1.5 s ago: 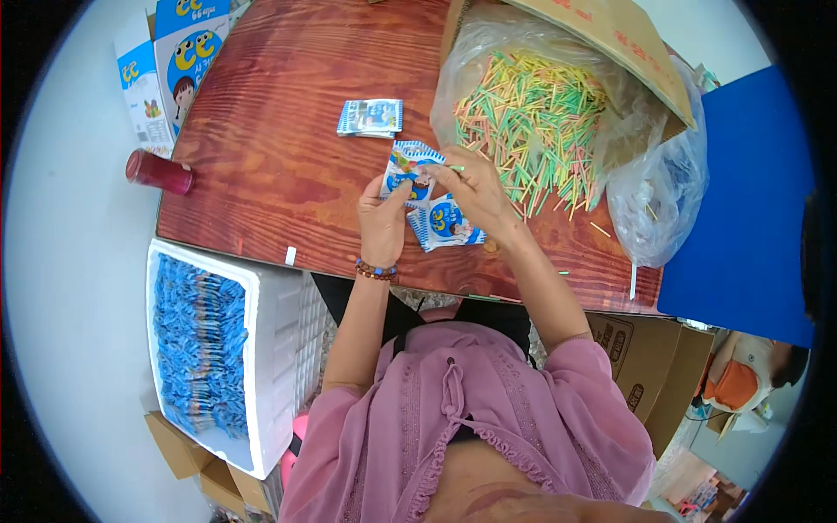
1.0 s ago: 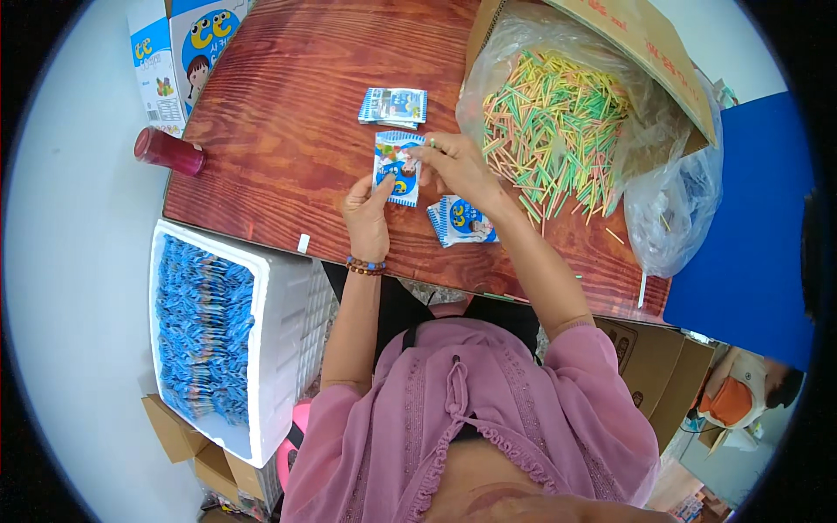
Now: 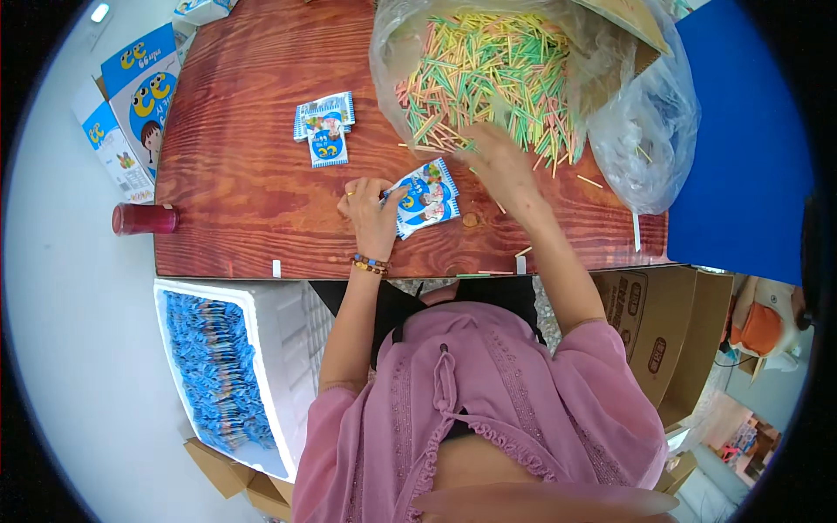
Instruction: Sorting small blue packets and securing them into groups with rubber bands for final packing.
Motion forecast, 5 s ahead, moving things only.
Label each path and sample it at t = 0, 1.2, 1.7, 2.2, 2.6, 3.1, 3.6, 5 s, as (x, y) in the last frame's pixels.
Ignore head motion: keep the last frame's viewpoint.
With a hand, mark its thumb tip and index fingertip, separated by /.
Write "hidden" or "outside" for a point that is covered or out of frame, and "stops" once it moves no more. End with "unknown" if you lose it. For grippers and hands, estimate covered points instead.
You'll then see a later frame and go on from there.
small blue candy packet: (424, 195) (420, 185) (414, 188) (406, 189) (406, 188) (407, 189) (404, 190) (417, 180)
left hand: (404, 193)/(391, 190) (380, 181)/(395, 182) (379, 187)/(395, 193) (378, 187)/(392, 190) (377, 186)/(391, 188) (373, 189)/(386, 188) (371, 190)/(384, 188) (375, 184)/(395, 184)
right hand: (466, 152)/(469, 133) (439, 199)/(439, 184) (524, 118)/(536, 113) (520, 115)/(537, 116) (539, 111)/(548, 109) (524, 136)/(528, 132) (526, 135)/(527, 133) (530, 127)/(522, 121)

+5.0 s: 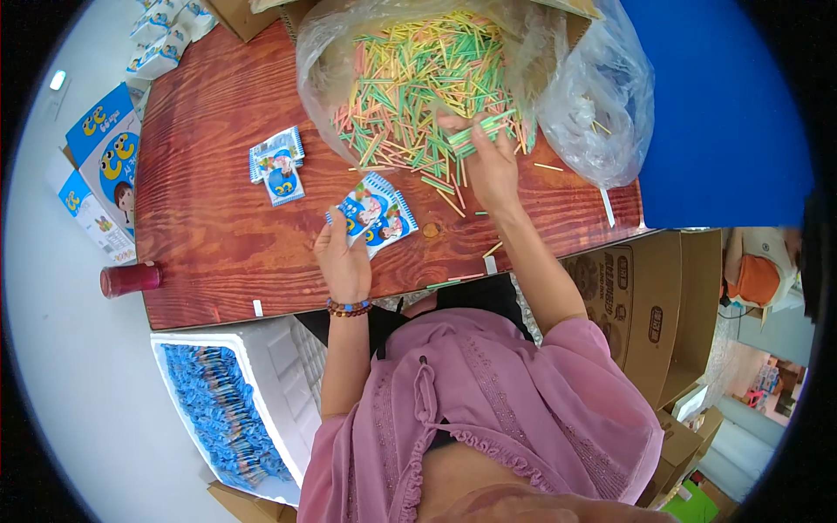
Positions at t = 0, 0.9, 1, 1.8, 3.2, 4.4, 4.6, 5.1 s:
small blue candy packet: (362, 207) (349, 208) (350, 209) (351, 164) (310, 189) (286, 184) stops
small blue candy packet: (388, 225) (388, 225) (388, 225) (388, 225) (388, 225) (376, 217) (374, 218) (345, 204)
bunch of colored candy sticks: (479, 131) (377, 180) (379, 179) hidden hidden hidden hidden hidden
left hand: (331, 214)/(350, 211) (323, 216)/(341, 199) (320, 216)/(340, 197) (326, 174)/(345, 153) (291, 202)/(304, 178) (365, 217)/(346, 213) (353, 216)/(342, 223) (338, 209)/(334, 201)
right hand: (471, 128)/(462, 123) (372, 182)/(355, 171) (371, 181)/(351, 171) (370, 144)/(349, 113) (325, 187)/(335, 175) (412, 180)/(414, 173) (447, 138)/(448, 132) (374, 185)/(375, 186)

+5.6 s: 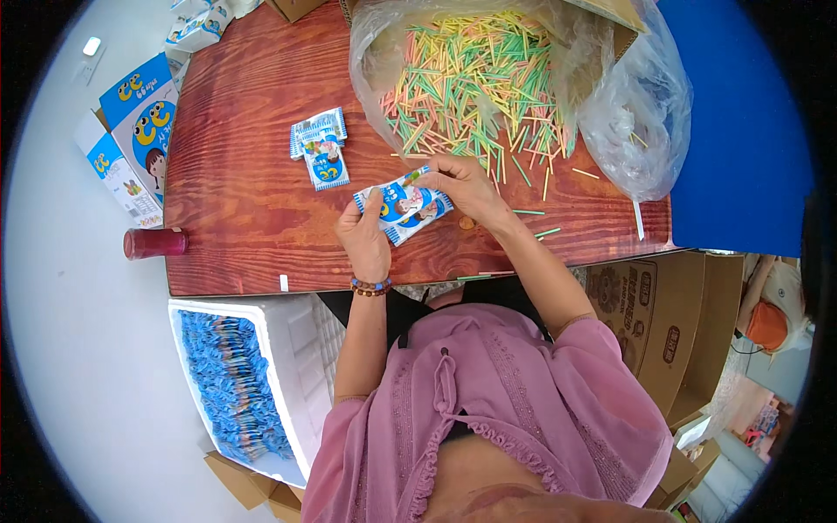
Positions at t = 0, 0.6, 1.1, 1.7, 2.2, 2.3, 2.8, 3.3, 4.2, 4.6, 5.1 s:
small blue candy packet: (395, 196) (400, 200) (389, 205) (384, 206) (384, 206) (384, 205) (383, 205) (384, 207) (385, 206) (470, 134) (627, 135)
bunch of colored candy sticks: hidden hidden hidden hidden hidden hidden (529, 72) (521, 94) (522, 94) (506, 96) (509, 104)
yellow candy stick: hidden hidden hidden hidden hidden hidden hidden hidden (557, 53) (587, 64) (641, 88)
left hand: (371, 194)/(379, 192) (374, 192)/(388, 196) (361, 200)/(379, 205) (354, 206)/(368, 204) (356, 206)/(371, 205) (356, 203)/(371, 204) (357, 202)/(372, 205) (364, 203)/(377, 202) (360, 204)/(372, 201) (452, 112)/(461, 108) (651, 111)/(645, 109)
right hand: (421, 181)/(421, 187) (428, 214)/(414, 200) (532, 78)/(546, 86) (519, 75)/(532, 78) (515, 78)/(534, 73) (515, 80)/(536, 74) (523, 80)/(537, 71) (510, 96)/(511, 87) (524, 79)/(520, 75) (504, 104)/(495, 101) (507, 152)/(497, 144)

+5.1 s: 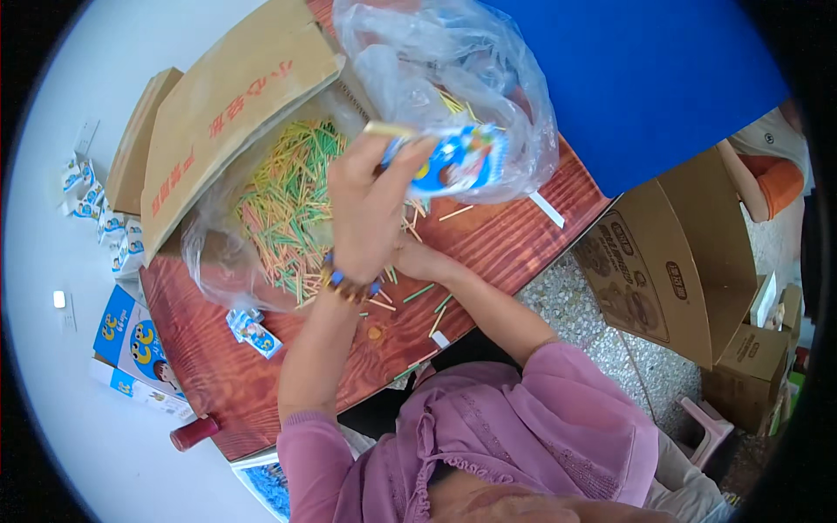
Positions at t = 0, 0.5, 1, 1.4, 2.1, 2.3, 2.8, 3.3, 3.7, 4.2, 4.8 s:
small blue candy packet: (449, 160) (373, 205) (314, 311) (309, 316) (316, 308) (312, 308) (286, 314) (288, 340) (294, 337) (305, 327) (309, 323)
bunch of colored candy sticks: (329, 225) (325, 246) (320, 271) (295, 299) (307, 284) (300, 285) hidden hidden hidden hidden hidden
bunch of colored candy sticks: hidden hidden hidden hidden hidden hidden hidden hidden (344, 264) (330, 243) (304, 300)
left hand: (416, 145)/(417, 141) (341, 201)/(355, 201) (291, 321)/(304, 311) (289, 327)/(300, 317) (294, 317)/(302, 308) (289, 321)/(299, 308) (270, 327)/(277, 315) (272, 355)/(280, 343) (277, 352)/(286, 341) (286, 339)/(297, 326) (288, 333)/(298, 317)
right hand: (366, 254)/(357, 251) (390, 220)/(384, 210) (324, 252)/(320, 248) (296, 287)/(293, 281) (309, 280)/(307, 274) (301, 289)/(297, 291) (337, 248)/(334, 242) (361, 280)/(354, 264) (358, 262)/(357, 256) (327, 248)/(332, 247) (300, 307)/(298, 303)

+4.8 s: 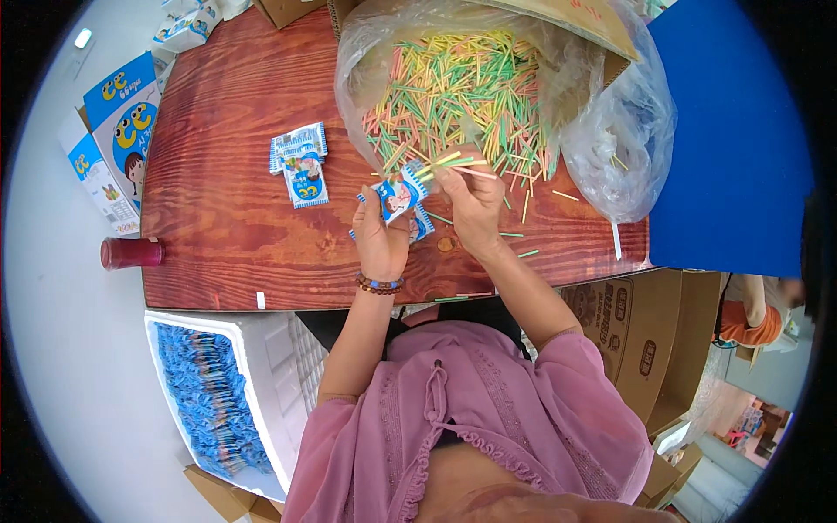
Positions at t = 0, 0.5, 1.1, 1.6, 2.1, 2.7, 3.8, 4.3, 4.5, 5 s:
small blue candy packet: (398, 195) (389, 182) (386, 174) (430, 168) (405, 182) (303, 194) stops
small blue candy packet: (412, 225) (412, 225) (412, 225) (412, 225) (412, 225) (412, 225) (378, 212) (372, 213) (377, 218) (381, 218)
bunch of colored candy sticks: (451, 166) (431, 163) hidden hidden hidden hidden hidden hidden hidden hidden
left hand: (363, 191)/(385, 182) (353, 185)/(370, 179) (363, 177)/(375, 163) (372, 177)/(385, 154) (404, 192)/(397, 164) (302, 200)/(291, 192) (362, 221)/(348, 218) (365, 215)/(364, 213) (366, 222)/(369, 217) (367, 220)/(371, 217)
right hand: (441, 170)/(440, 165) (427, 169)/(413, 163) (436, 177)/(428, 163) (462, 180)/(458, 177) (432, 165)/(429, 171) (309, 176)/(323, 181) (406, 193)/(404, 182) (401, 202)/(396, 201) (399, 208)/(395, 208) (403, 210)/(401, 209)

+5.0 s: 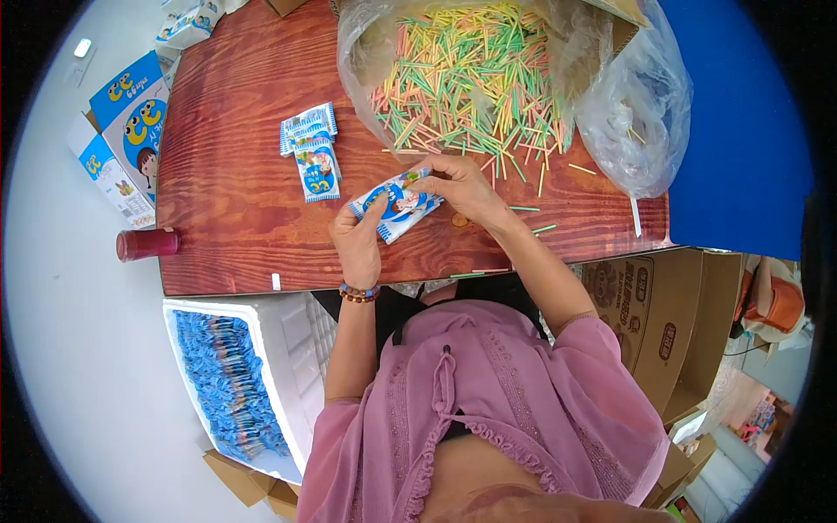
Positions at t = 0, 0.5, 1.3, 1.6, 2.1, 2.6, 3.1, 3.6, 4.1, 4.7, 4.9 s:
right hand: (414, 185)/(412, 184) (413, 183)/(413, 186) (416, 188)/(411, 187) (418, 177)/(413, 179) (441, 159)/(430, 159) (425, 208)/(415, 191) (516, 94)/(526, 94) (500, 94)/(514, 95) (521, 96)/(524, 98) (506, 116)/(514, 111) (512, 116)/(517, 110)

